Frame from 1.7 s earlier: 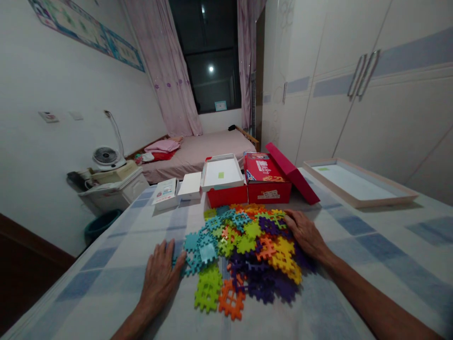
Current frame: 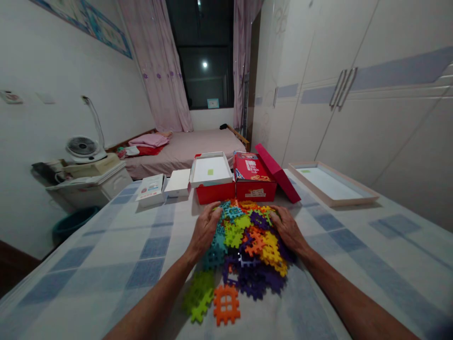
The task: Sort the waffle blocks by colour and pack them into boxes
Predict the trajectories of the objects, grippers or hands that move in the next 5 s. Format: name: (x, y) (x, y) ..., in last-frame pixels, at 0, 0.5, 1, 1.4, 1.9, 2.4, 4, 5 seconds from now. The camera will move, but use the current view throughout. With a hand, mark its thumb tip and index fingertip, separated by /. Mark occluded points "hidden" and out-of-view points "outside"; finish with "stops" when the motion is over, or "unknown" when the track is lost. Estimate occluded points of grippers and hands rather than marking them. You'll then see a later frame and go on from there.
pile of multicoloured waffle blocks: (246, 247) (252, 247) (252, 247) (257, 248) (245, 236) (246, 247) stops
green waffle block with arched window: (199, 296) (199, 300) (212, 280) (220, 269) (227, 259) stops
left hand: (220, 208)/(222, 204) (220, 275)/(225, 232) (236, 267)/(240, 235) (249, 208)/(251, 195) (282, 303)/(285, 286) (201, 210)/(205, 208) (199, 217)/(200, 217) (199, 216)/(201, 217)
right hand: (272, 212)/(268, 208) (273, 213)/(267, 209) (273, 214)/(267, 209) (274, 212)/(269, 210) (280, 206)/(275, 203) (287, 212)/(282, 210) (353, 223)/(348, 219) (295, 215)/(292, 212)

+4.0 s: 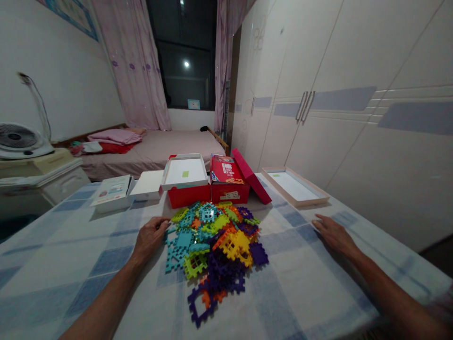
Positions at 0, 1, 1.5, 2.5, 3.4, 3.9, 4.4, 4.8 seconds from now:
green waffle blocks: hidden (265, 221) (232, 215) (239, 220) (215, 225) (235, 215) (221, 222) (268, 207)
right hand: (311, 221)/(307, 217) (265, 216)/(263, 213) (237, 214)/(231, 211) (240, 221)/(242, 215) (224, 216)/(225, 222) (238, 208)/(241, 212) (225, 216)/(228, 219) (273, 200)/(272, 202)

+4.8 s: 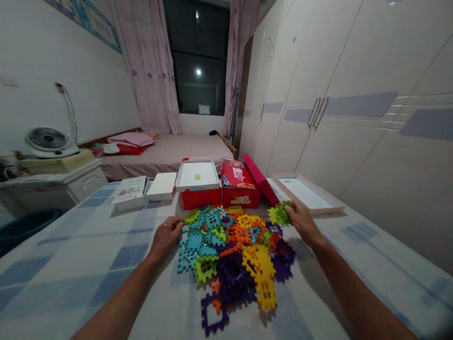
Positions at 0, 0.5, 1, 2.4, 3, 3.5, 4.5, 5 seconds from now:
green waffle blocks: (281, 213) (319, 231) stops
green waffle blocks: hidden hidden hidden (228, 221) (243, 203) (231, 221) (258, 213) (316, 230)
left hand: (183, 223)/(185, 224) (182, 223)/(185, 223) (182, 223)/(186, 223) (203, 232)/(206, 231) (193, 224)/(197, 220) (192, 225)/(197, 221) (193, 224)/(197, 223) (192, 221)/(191, 211)
right hand: (285, 207)/(284, 209) (298, 222)/(295, 216) (266, 238)/(264, 227) (228, 224)/(226, 217) (238, 204)/(238, 206) (232, 219)/(235, 220) (259, 210)/(260, 205) (315, 216)/(315, 211)

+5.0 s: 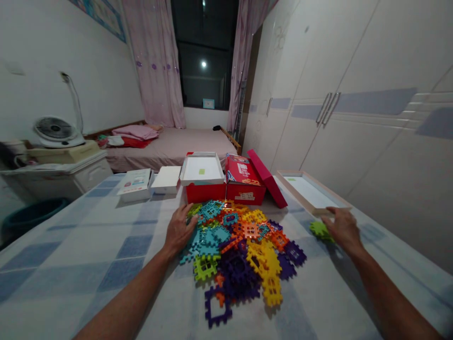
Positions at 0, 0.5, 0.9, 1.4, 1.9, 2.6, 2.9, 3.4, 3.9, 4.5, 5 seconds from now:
green waffle blocks: hidden hidden hidden (223, 218) (223, 215) (217, 212) (221, 213) (260, 213) (320, 233) (321, 248) (321, 248)
left hand: (196, 215)/(195, 205) (206, 227)/(207, 219) (194, 218)/(198, 215) (202, 227)/(203, 216) (195, 225)/(204, 207) (201, 225)/(203, 220) (203, 224)/(206, 220) (203, 224)/(206, 223) (202, 226)/(202, 226) (196, 222)/(196, 224) (184, 215)/(186, 214)
right hand: (320, 215)/(320, 210) (218, 224)/(211, 208) (241, 217)/(242, 219) (233, 203)/(231, 206) (223, 222)/(221, 209) (219, 216)/(217, 212) (227, 215)/(221, 215) (259, 210)/(255, 203) (326, 223)/(320, 216) (218, 223)/(212, 219) (199, 230)/(199, 217)

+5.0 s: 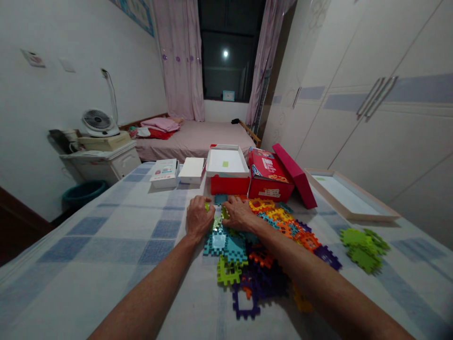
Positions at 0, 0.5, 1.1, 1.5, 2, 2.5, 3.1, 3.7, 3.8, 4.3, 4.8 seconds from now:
green waffle blocks: (208, 206) (207, 207) (210, 216) (218, 218) stops
left hand: (209, 206)/(210, 204) (210, 209)/(209, 201) (215, 208)/(214, 207) (225, 224)/(225, 211) (221, 211)/(220, 204) stops
right hand: (223, 221)/(223, 209) (224, 217)/(224, 211) (242, 192)/(236, 192) (244, 220)/(242, 220) (238, 230)/(238, 228) (240, 241)/(233, 224) (241, 244)/(238, 226) (247, 230)/(238, 224) (248, 238)/(238, 223) (246, 247)/(242, 228) (243, 205)/(243, 205)

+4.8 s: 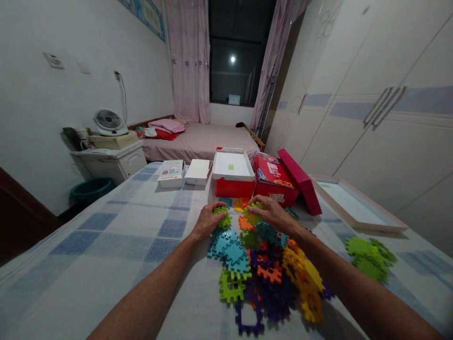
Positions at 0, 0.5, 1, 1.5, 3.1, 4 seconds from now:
green waffle blocks: (222, 217) (234, 219) (384, 251) (363, 251) (391, 270) (391, 270)
green waffle block: hidden hidden (250, 239) (250, 239) (226, 210) (225, 209)
left hand: (228, 213)/(228, 207) (225, 201)/(232, 201) (222, 203)/(225, 205) (243, 237)/(241, 233) (223, 211)/(222, 208) (222, 210)/(221, 206)
right hand: (248, 209)/(248, 209) (236, 209)/(236, 204) (397, 241)/(391, 240) (361, 234)/(356, 229) (262, 230)/(253, 227) (231, 289)/(230, 287)

